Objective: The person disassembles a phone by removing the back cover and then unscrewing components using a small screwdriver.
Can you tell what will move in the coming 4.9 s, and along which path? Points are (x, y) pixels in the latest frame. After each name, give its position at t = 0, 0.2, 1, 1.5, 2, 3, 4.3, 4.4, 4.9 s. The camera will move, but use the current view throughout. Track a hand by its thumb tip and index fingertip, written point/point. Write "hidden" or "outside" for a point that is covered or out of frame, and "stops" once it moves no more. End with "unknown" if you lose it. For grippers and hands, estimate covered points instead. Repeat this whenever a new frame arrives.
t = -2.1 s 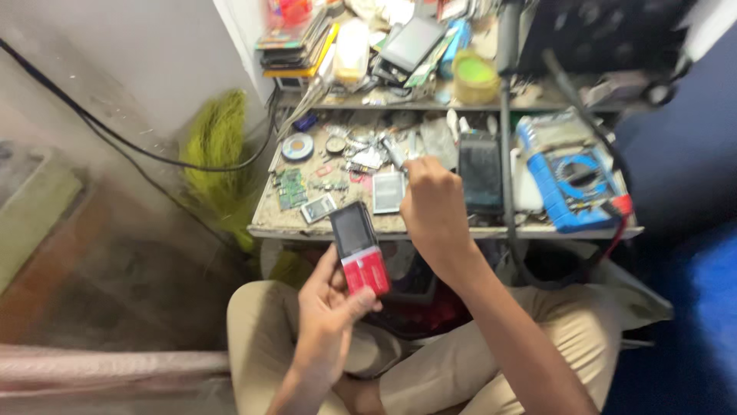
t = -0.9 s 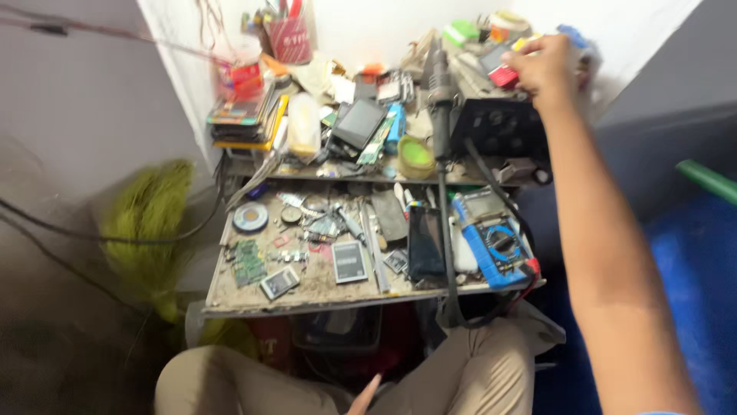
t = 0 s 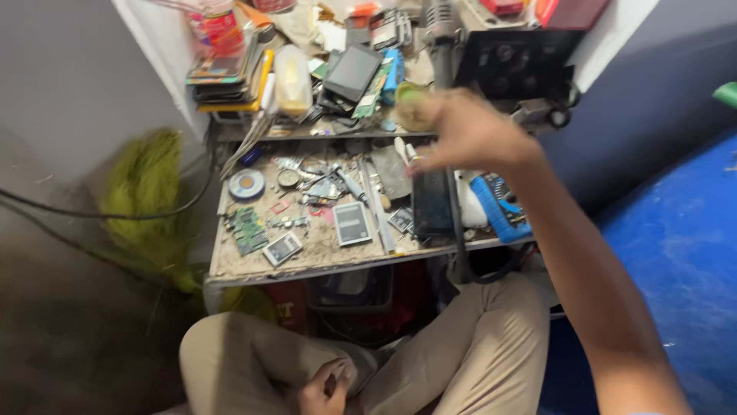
black smartphone body: (433, 207) (423, 206) (324, 253) (279, 254) (286, 260) (327, 271) (350, 268) stops
black phone back cover: hidden hidden (329, 249) (288, 251) (298, 257) (329, 276) (351, 272) (351, 273) (357, 276)
thin metal pry tool: (368, 190) (368, 190) (368, 190) (362, 198) (410, 190) (423, 220) (422, 196) (419, 193) (431, 193)
left hand: (347, 362)/(343, 356) (342, 372)/(339, 366) (291, 280)/(345, 236) (231, 257)/(289, 207) (243, 246)/(317, 207) (277, 261)/(360, 249) (304, 252)/(377, 247) (307, 253)/(378, 246) (376, 270)/(335, 225)
right hand: (411, 168)/(402, 107) (417, 220)/(406, 153) (345, 274)/(347, 262) (372, 233)/(376, 207) (416, 207)/(408, 207) (393, 230)/(391, 231) (398, 208)/(396, 220) (395, 208)/(396, 217) (398, 218)/(398, 224)

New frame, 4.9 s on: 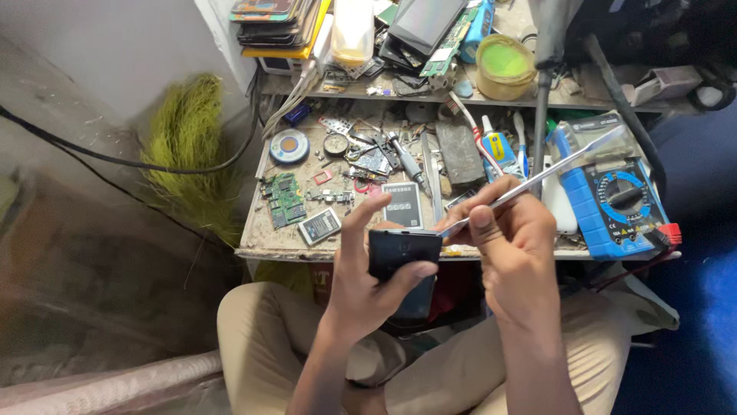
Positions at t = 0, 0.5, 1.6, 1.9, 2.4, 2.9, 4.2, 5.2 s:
black smartphone body: (405, 265) (392, 224) (413, 213) (417, 210) (418, 209) (414, 213) (413, 215) (409, 211)
black phone back cover: (405, 270) (392, 227) (413, 216) (417, 213) (417, 211) (414, 215) (413, 218) (407, 214)
thin metal pry tool: (532, 181) (531, 165) (553, 175) (553, 189) (535, 187) (533, 181) (496, 161) (499, 170)
left hand: (430, 266)/(387, 200) (419, 224)/(389, 184) (411, 203)/(417, 177) (416, 199)/(414, 170) (414, 197)/(408, 166) (409, 201)/(410, 169) (409, 208)/(412, 170) (405, 197)/(407, 165)
right hand: (473, 205)/(470, 212) (455, 181)/(462, 183) (497, 166)/(487, 168) (495, 185)/(489, 175) (476, 181)/(474, 176) (469, 174)/(471, 177) (472, 164)/(465, 159) (464, 168)/(458, 172)

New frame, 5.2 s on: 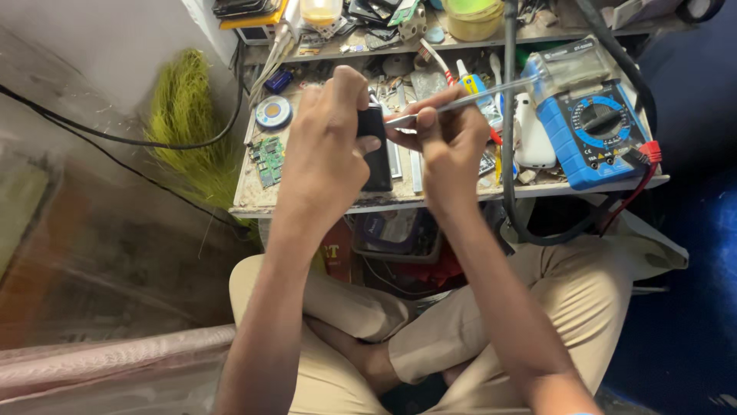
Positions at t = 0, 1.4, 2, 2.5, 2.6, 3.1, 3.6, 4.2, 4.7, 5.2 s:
black smartphone body: (371, 150) (364, 139) (364, 140) (366, 149) (368, 146) (348, 141) (340, 144) (348, 144) (356, 154) (345, 150)
black phone back cover: (370, 152) (362, 142) (363, 142) (364, 151) (367, 148) (344, 145) (336, 149) (344, 147) (352, 156) (341, 154)
thin metal pry tool: (463, 101) (453, 107) (465, 117) (431, 94) (438, 93) (444, 110) (449, 122) (414, 100) (407, 103) (422, 106)
left hand: (370, 139)/(358, 100) (357, 142)/(353, 91) (357, 143)/(343, 90) (357, 151)/(355, 101) (365, 153)/(355, 101) (347, 139)/(316, 101) (337, 139)/(306, 105) (348, 146)/(319, 110) (364, 157)/(330, 120) (357, 154)/(315, 117)
right hand: (423, 101)/(423, 110) (419, 112)/(409, 115) (414, 117)/(411, 119) (400, 107)/(397, 117) (402, 106)/(397, 116) (403, 113)/(396, 116) (394, 128)/(393, 131) (390, 117)/(387, 121) (385, 118)/(384, 126) (383, 124)/(382, 133)

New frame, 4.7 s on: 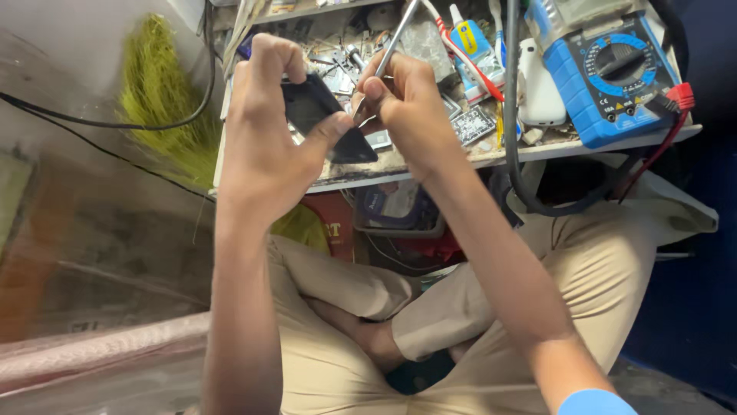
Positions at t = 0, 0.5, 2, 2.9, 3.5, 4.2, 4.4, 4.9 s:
black smartphone body: (329, 118) (316, 115) (290, 107) (310, 115) (295, 111) (291, 108) (291, 110) (301, 113)
black phone back cover: (325, 121) (312, 119) (286, 116) (302, 125) (288, 120) (285, 117) (285, 119) (295, 123)
thin metal pry tool: (388, 55) (404, 56) (430, 73) (385, 68) (406, 61) (430, 68) (410, 74) (380, 74)
left hand: (340, 122)/(292, 78) (332, 119)/(274, 76) (296, 112)/(234, 79) (332, 134)/(263, 92) (312, 113)/(238, 88) (308, 106)/(234, 90) (311, 106)/(235, 91) (333, 118)/(257, 95)
right hand: (364, 75)/(363, 85) (362, 82)/(360, 93) (350, 92)/(358, 97) (359, 94)/(359, 105) (368, 76)/(367, 86) (363, 104)/(361, 106) (366, 109)/(363, 109) (366, 100)/(362, 107)

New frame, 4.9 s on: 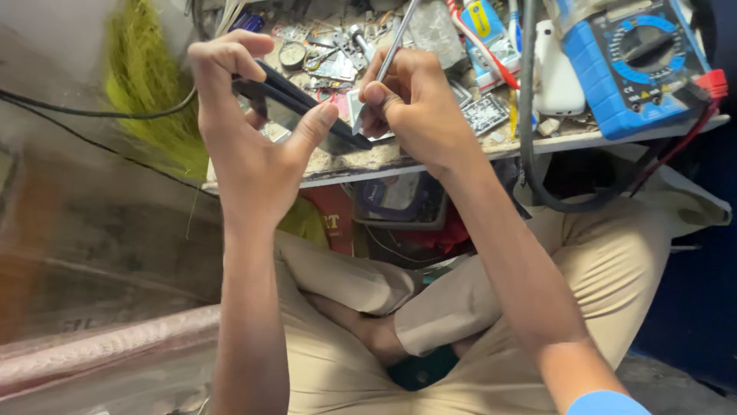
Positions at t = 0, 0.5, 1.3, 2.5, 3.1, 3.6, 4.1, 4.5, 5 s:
black smartphone body: (303, 101) (304, 94) (294, 94) (306, 89) (299, 84) (333, 36) (332, 60) (320, 69) (326, 67)
black phone back cover: (296, 113) (298, 109) (288, 105) (298, 109) (289, 112) (198, 115) (266, 128) (295, 127) (305, 118)
thin metal pry tool: (388, 58) (403, 51) (432, 45) (406, 43) (412, 112) (439, 111) (467, 92) stops
left hand: (338, 107)/(254, 82) (326, 99)/(250, 76) (315, 92)/(236, 77) (337, 100)/(247, 84) (319, 99)/(235, 78) (155, 106)/(81, 70) (233, 105)/(206, 83) (279, 101)/(247, 93) (243, 99)/(240, 95)
right hand: (372, 86)/(367, 94) (374, 82)/(368, 85) (360, 77)/(364, 86) (372, 72)/(369, 86) (361, 76)/(351, 57) (368, 72)/(370, 55) (380, 72)/(372, 59) (370, 85)/(366, 66) (377, 89)/(369, 65)

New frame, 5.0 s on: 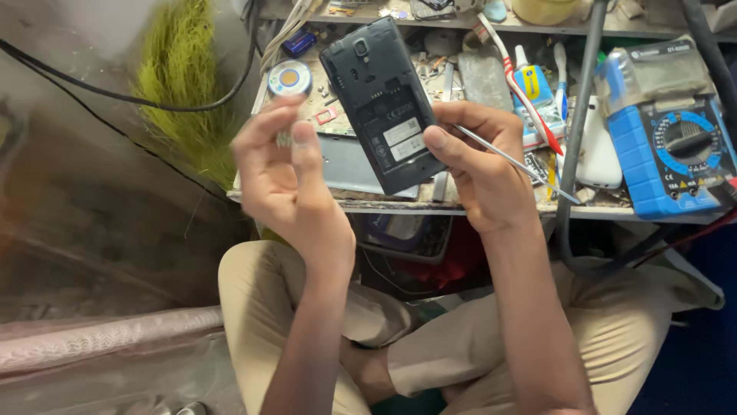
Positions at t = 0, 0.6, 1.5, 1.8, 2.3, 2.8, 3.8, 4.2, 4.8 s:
black smartphone body: (382, 106) (325, 170) (188, 203) (202, 202) (199, 203) (221, 201) (288, 204) (304, 205) (328, 206)
thin metal pry tool: (509, 159) (432, 179) (481, 90) (412, 91) (354, 82) (343, 110) stops
small silver screwdriver: (415, 80) (415, 80) (415, 80) (415, 80) (417, 75) (419, 69) (485, 54) (443, 110) (367, 169)
left hand: (307, 126)/(299, 119) (206, 155)/(273, 91) (97, 220)/(138, 135) (115, 220)/(158, 145) (113, 224)/(157, 148) (141, 214)/(184, 144) (207, 193)/(262, 129) (236, 187)/(287, 128) (263, 195)/(315, 127)
right hand: (430, 137)/(422, 113) (389, 170)/(373, 160) (461, 94)/(460, 104) (432, 93)/(435, 84) (391, 82)/(384, 73) (414, 90)/(421, 45) (450, 58)/(492, 5) (409, 125)/(489, 35) (350, 174)/(410, 155)

